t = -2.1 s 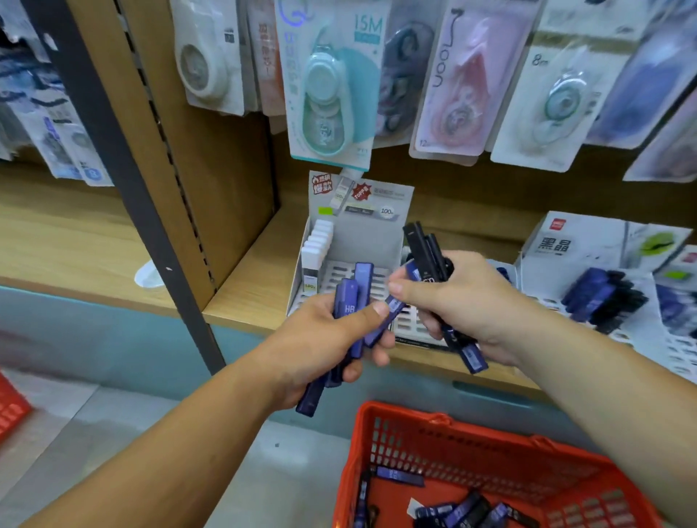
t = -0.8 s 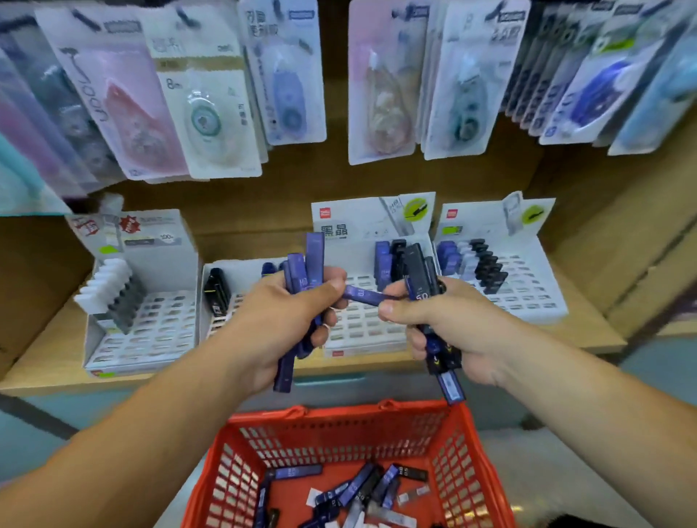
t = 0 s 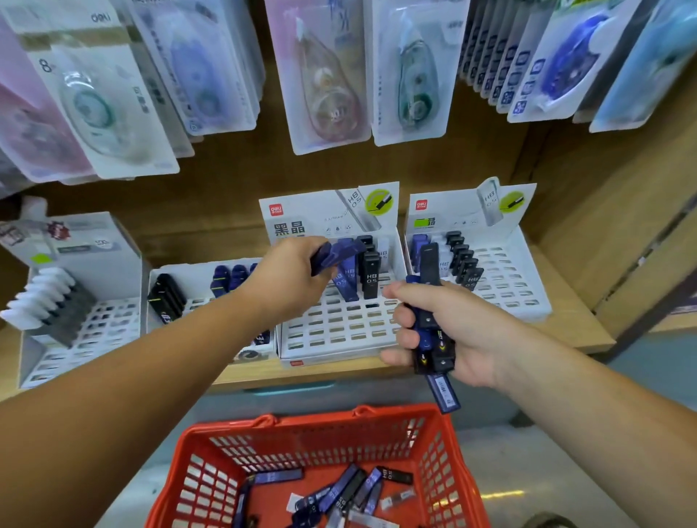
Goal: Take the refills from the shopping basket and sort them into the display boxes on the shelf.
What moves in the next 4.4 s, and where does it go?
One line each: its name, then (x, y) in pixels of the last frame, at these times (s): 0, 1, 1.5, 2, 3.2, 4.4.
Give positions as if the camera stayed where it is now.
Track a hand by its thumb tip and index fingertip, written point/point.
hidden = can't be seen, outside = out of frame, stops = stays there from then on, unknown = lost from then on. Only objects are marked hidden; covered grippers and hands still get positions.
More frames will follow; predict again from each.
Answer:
bunch of purple refill cases: (330, 257) (335, 321) (348, 312) (351, 272) (433, 243) (410, 264)
bunch of black and blue refill cases: (431, 321) (475, 267) (420, 307) (444, 296) (554, 298) (498, 279)
purple refill case: (344, 282) (347, 265) (347, 265) hidden hidden hidden
purple refill case: hidden (381, 314) (381, 303) (402, 315) (486, 290) (437, 279)
left hand: (330, 267)/(326, 274) (371, 326)/(368, 332) (375, 316)/(364, 336) (358, 286)/(354, 288) (425, 258)/(427, 256) (436, 275)/(437, 291)
right hand: (382, 289)/(378, 294) (436, 258)/(433, 246) (372, 290)/(378, 306) (402, 281)/(396, 288) (507, 275)/(514, 271) (457, 259)/(455, 258)

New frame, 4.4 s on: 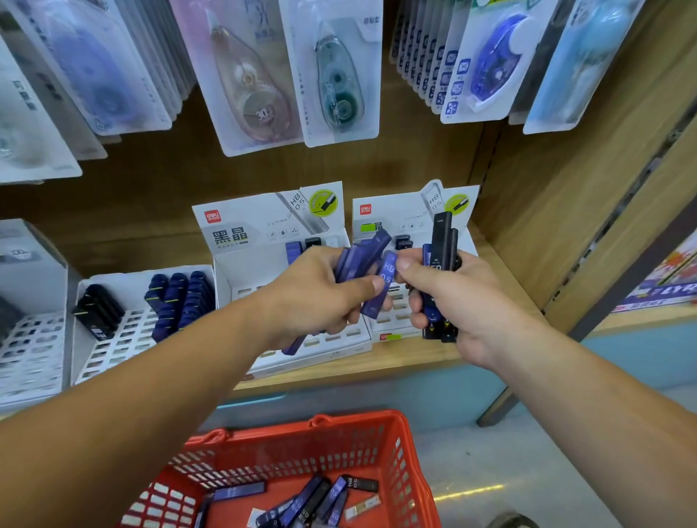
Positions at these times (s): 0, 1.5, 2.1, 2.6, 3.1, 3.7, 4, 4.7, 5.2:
bunch of purple refill cases: (351, 270) (308, 302) (201, 357) (258, 264) (281, 278) (258, 272) (260, 310) (251, 337) (253, 286)
bunch of black and blue refill cases: (440, 283) (385, 276) (345, 291) (368, 308) (373, 311) (382, 308) (393, 280) (346, 269) (336, 262)
purple refill case: hidden (326, 267) (271, 314) (289, 283) (297, 288) (287, 290) stops
black HB refill case: hidden hidden hidden hidden (364, 293) (329, 293) (330, 289) (324, 294) (315, 290)
left hand: (377, 281)/(378, 297) (348, 283)/(338, 300) (246, 329)/(249, 335) (275, 268)/(275, 270) (292, 283)/(284, 288) (300, 253)/(295, 276) (296, 293)/(294, 308) (285, 296)/(280, 314) (287, 265)/(290, 262)
right hand: (399, 264)/(398, 262) (382, 291)/(373, 276) (299, 282)/(305, 288) (325, 288)/(331, 301) (335, 254)/(329, 297) (329, 284)/(336, 291) (357, 276)/(361, 273) (331, 281)/(332, 277) (316, 283)/(316, 273)

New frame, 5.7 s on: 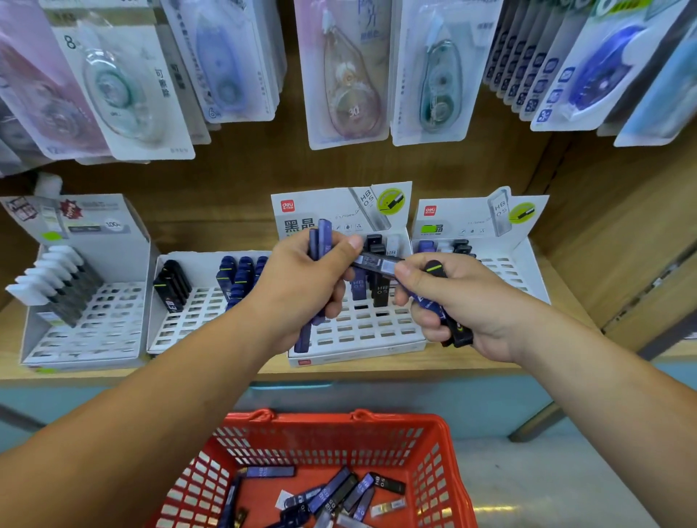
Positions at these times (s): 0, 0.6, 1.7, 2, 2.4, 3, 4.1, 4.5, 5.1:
bunch of purple refill cases: (317, 267) (361, 277) (472, 267) (484, 272) (434, 265) (211, 288) (182, 265) (176, 266) (132, 308)
bunch of black and blue refill cases: (444, 307) (455, 309) (591, 367) (591, 357) (557, 347) (392, 346) (295, 320) (296, 318) (265, 261)
black HB refill case: (376, 263) (395, 285) (479, 293) stops
dark blue E3 refill case: hidden (431, 290) (537, 297) (521, 295) (481, 295) (287, 299) (207, 293) (207, 289) (192, 268)
left hand: (357, 239)/(353, 255) (396, 294)/(389, 288) (477, 286)/(475, 279) (487, 296)/(486, 287) (476, 254)/(464, 275) (262, 286)/(251, 284) (201, 275)/(199, 273) (195, 272)/(200, 262) (167, 273)/(168, 263)
right hand: (394, 270)/(397, 286) (411, 259)/(407, 274) (540, 318)/(529, 314) (537, 318)/(532, 317) (499, 313)/(500, 310) (357, 292)/(354, 314) (267, 310)/(270, 306) (267, 297)/(269, 298) (217, 264)/(229, 261)

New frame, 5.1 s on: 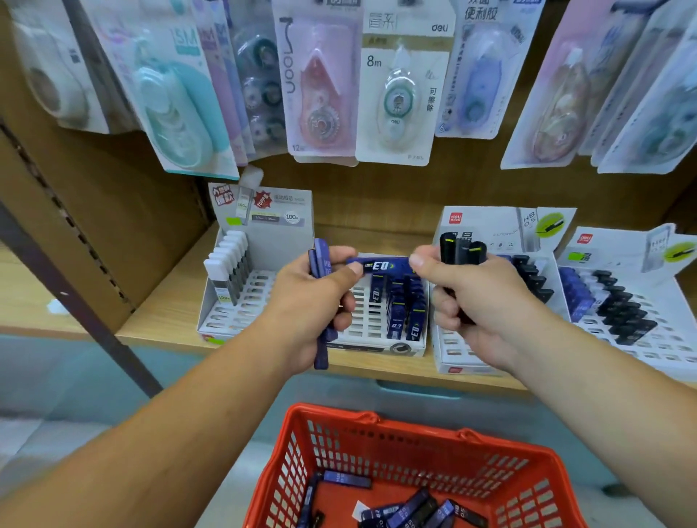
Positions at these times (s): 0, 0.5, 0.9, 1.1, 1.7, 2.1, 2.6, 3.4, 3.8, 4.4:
bunch of purple refill cases: (321, 294) (309, 314) (312, 314) (310, 318) (302, 311) (307, 279) (260, 259) (287, 255) (312, 268) (309, 270)
bunch of black and blue refill cases: (462, 267) (411, 241) (396, 261) (391, 267) (387, 266) (369, 264) (405, 241) (385, 260) (409, 321) (407, 319)
dark blue E3 refill case: (381, 265) (378, 274) (375, 291) (375, 294) (373, 292) (371, 292) (369, 292) (369, 292) hidden hidden
black E3 refill case: hidden hidden hidden hidden hidden (351, 267) (317, 267) (316, 286) (322, 295) (323, 295)
black HB refill case: hidden hidden hidden hidden hidden hidden hidden hidden (404, 330) (377, 309)
left hand: (358, 266)/(354, 258) (335, 279)/(336, 284) (337, 284)/(339, 283) (336, 283)/(338, 287) (332, 295)/(334, 296) (340, 270)/(341, 263) (290, 249)/(292, 249) (306, 271)/(305, 258) (315, 285)/(317, 276) (313, 283)/(316, 280)
right hand: (413, 264)/(418, 262) (388, 256)/(389, 252) (385, 278)/(387, 277) (379, 285)/(387, 287) (372, 281)/(376, 278) (347, 288)/(365, 289) (380, 248)/(385, 258) (364, 275)/(374, 276) (377, 282)/(367, 305) (368, 305)/(353, 309)

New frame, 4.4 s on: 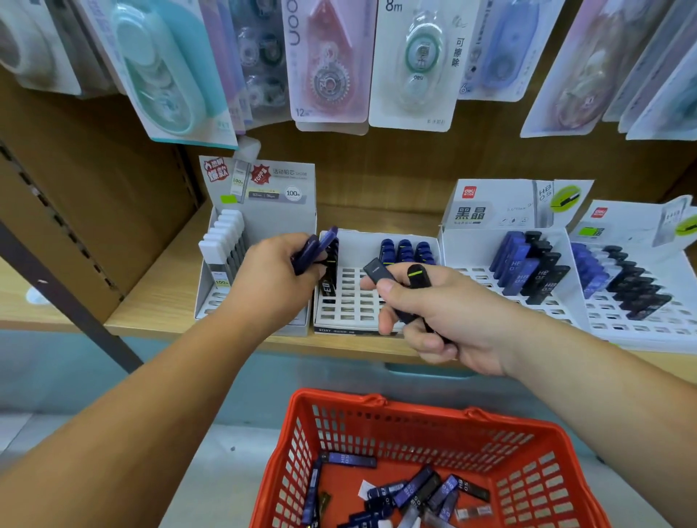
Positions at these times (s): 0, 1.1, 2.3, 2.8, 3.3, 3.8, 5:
bunch of purple refill cases: (314, 250) (376, 279) hidden hidden hidden hidden hidden
black HB refill case: (390, 290) (441, 275) (572, 297) (568, 294) (695, 300) (674, 314) (688, 313)
purple refill case: hidden hidden (547, 304) (546, 303) (655, 296) (671, 320) (541, 299)
purple refill case: hidden hidden (471, 348) (469, 346) (561, 346) (570, 369) (460, 364)
black E3 refill case: hidden (500, 274) (605, 267) (600, 270) outside (688, 298) (555, 267)
left hand: (318, 264)/(321, 260) (410, 282)/(404, 293) (517, 311)/(512, 321) (518, 310)/(515, 320) (603, 312)/(605, 316) (623, 338)/(620, 343) (503, 295)/(515, 310)
right hand: (380, 286)/(365, 290) (436, 276)/(438, 287) (564, 285)/(571, 278) (566, 284)/(567, 278) outside (681, 310)/(668, 311) (536, 266)/(526, 252)

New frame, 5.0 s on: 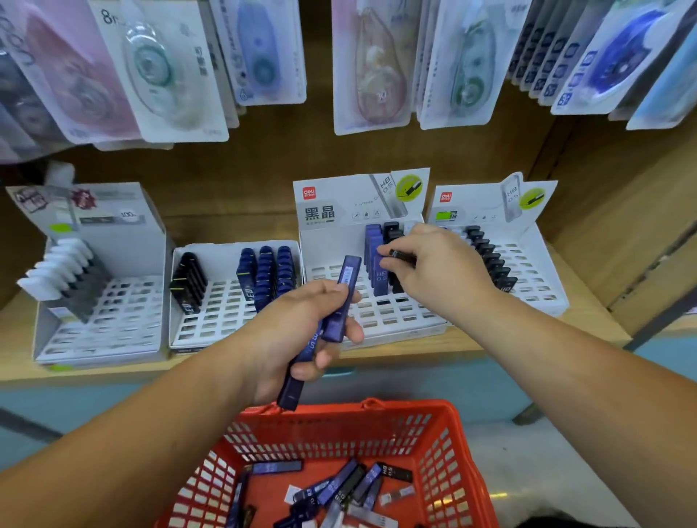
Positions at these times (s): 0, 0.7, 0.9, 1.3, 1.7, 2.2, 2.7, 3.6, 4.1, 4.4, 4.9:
purple refill case: (342, 297) (369, 275) (369, 268) (387, 270) (387, 277) (393, 276) (393, 276) hidden hidden hidden hidden
purple refill case: (300, 368) (308, 338) (309, 338) (319, 328) (328, 319) (339, 308) (378, 284) (389, 291) (393, 292) (392, 296) (381, 267)
black E3 refill case: (402, 256) (429, 249) (419, 265) (452, 294) (450, 296) (452, 279) (424, 282) (450, 302) (453, 290) (439, 271) (366, 305)
left hand: (340, 292)/(355, 306) (349, 281)/(354, 275) (348, 246)/(359, 272) (373, 260)/(379, 252) (375, 265)/(384, 252) (352, 229)/(366, 233) (356, 227)/(374, 248) (386, 281)/(389, 270) (392, 282)/(396, 273) (391, 290)/(397, 282) (343, 275)/(354, 286)
right hand: (383, 258)/(377, 245) (391, 268)/(392, 256) (386, 275)/(386, 287) (421, 255)/(420, 282) (430, 250)/(412, 276) (413, 271)/(420, 284) (396, 293)/(402, 305) (436, 278)/(417, 281) (445, 274)/(436, 274) (436, 285)/(424, 275) (369, 313)/(360, 302)

